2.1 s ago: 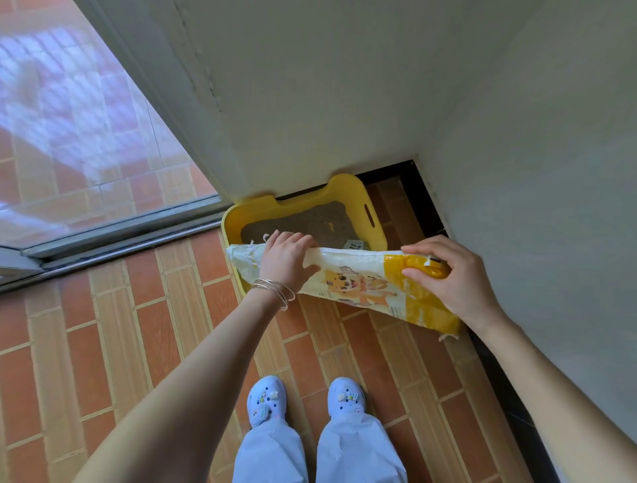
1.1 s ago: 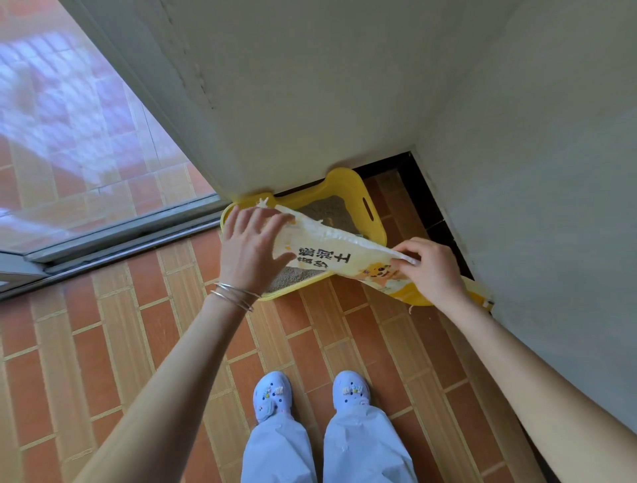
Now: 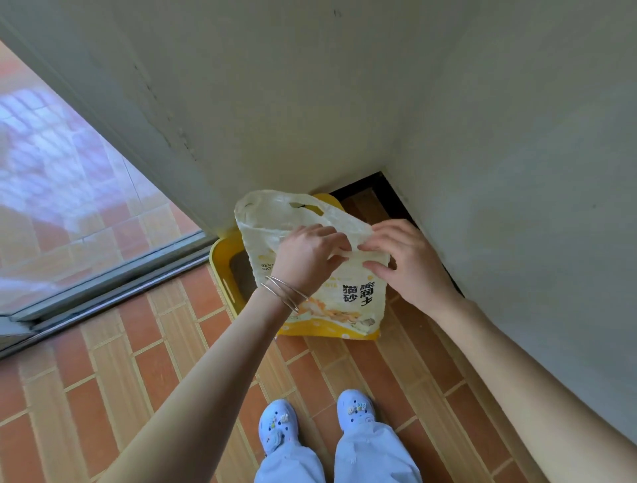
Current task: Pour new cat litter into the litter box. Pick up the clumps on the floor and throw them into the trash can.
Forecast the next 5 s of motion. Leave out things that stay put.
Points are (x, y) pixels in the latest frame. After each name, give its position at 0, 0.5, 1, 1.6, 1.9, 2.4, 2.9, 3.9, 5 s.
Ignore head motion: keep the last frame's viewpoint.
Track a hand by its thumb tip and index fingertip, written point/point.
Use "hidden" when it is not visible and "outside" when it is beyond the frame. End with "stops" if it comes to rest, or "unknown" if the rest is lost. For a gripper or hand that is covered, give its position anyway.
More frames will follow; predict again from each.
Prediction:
white and yellow cat litter bag: (323, 274) (393, 253) (414, 174) (391, 175) (387, 177) (387, 177) (387, 177) (387, 177) hidden
left hand: (340, 257)/(341, 254) (392, 217)/(402, 208) (417, 152)/(428, 152) (381, 185)/(384, 162) (369, 197)/(371, 175) (326, 250)/(311, 222) (247, 323)/(221, 284) outside (227, 327)/(231, 316)
right hand: (367, 264)/(366, 247) (444, 218)/(451, 215) (463, 169)/(463, 163) (424, 180)/(421, 156) (409, 189)/(404, 164) (364, 212)/(355, 182) (311, 284)/(289, 235) (70, 386)/(20, 331) (249, 335)/(244, 321)

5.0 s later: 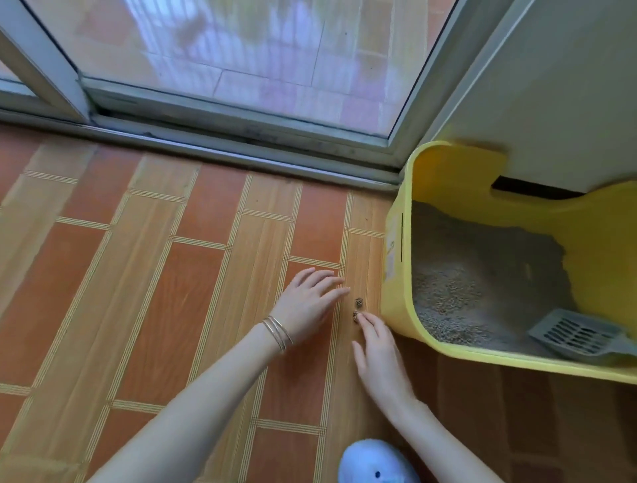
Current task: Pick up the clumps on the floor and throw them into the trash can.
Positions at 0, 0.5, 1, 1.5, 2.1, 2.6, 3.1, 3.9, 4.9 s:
larger gray litter clump: (359, 303) (359, 303) (359, 303) hidden hidden hidden hidden (279, 308) hidden
smaller gray litter clump: (355, 316) (355, 316) (346, 309) (343, 311) hidden hidden hidden (329, 317) hidden
left hand: (330, 303)/(345, 290) (336, 306)/(341, 304) (288, 321)/(294, 309) (304, 334)/(305, 316) (294, 334)/(292, 317) (292, 327)/(291, 315) (291, 333)/(288, 307) (285, 317)/(279, 308) (297, 320)/(293, 316)
right hand: (355, 343)/(358, 314) (365, 343)/(363, 315) (346, 318)/(346, 297) (340, 320)/(338, 302) (327, 316)/(332, 316) (331, 312)/(336, 310) (328, 319)/(328, 314) (331, 315)/(332, 312) (336, 316)/(337, 317)

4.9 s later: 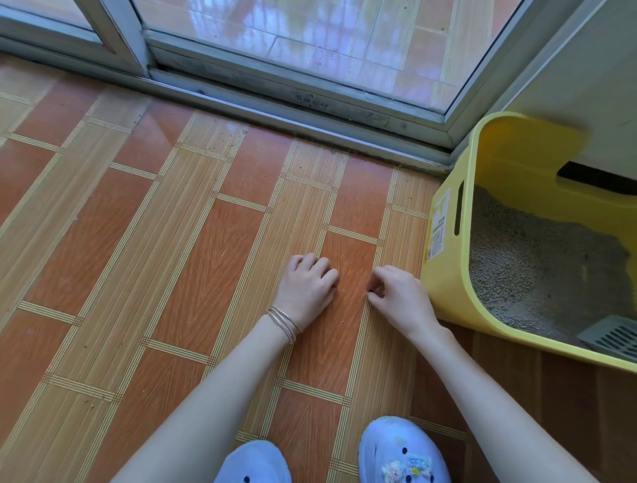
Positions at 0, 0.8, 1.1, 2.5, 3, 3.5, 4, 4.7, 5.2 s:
larger gray litter clump: hidden (295, 265) (194, 202) (214, 251) (216, 255) (219, 259) (225, 257) (157, 250) hidden
smaller gray litter clump: hidden hidden hidden hidden hidden (272, 232) (274, 231) (271, 210) hidden
left hand: (327, 291)/(325, 285) (294, 269)/(290, 266) (205, 219)/(191, 213) (223, 265)/(214, 253) (233, 261)/(226, 253) (223, 271)/(217, 254) (231, 267)/(224, 256) (170, 267)/(158, 254) unknown
right hand: (370, 290)/(371, 291) (359, 283)/(355, 282) (320, 199)/(306, 190) (245, 201)/(248, 198) (250, 204)/(251, 202) (293, 225)/(291, 218) (277, 236)/(273, 230) (275, 218)/(276, 215) unknown

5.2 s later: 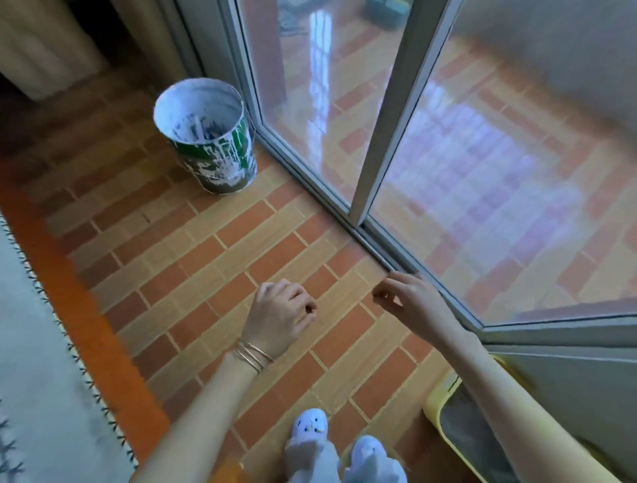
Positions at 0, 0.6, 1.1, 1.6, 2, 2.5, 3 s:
larger gray litter clump: (311, 310) (121, 154) (54, 23) hidden hidden hidden hidden
left hand: (311, 323)/(311, 313) (136, 187)/(119, 159) (67, 45)/(50, 25) outside outside outside outside
right hand: (376, 300)/(377, 297) (225, 165)/(228, 155) (135, 2)/outside outside outside outside outside

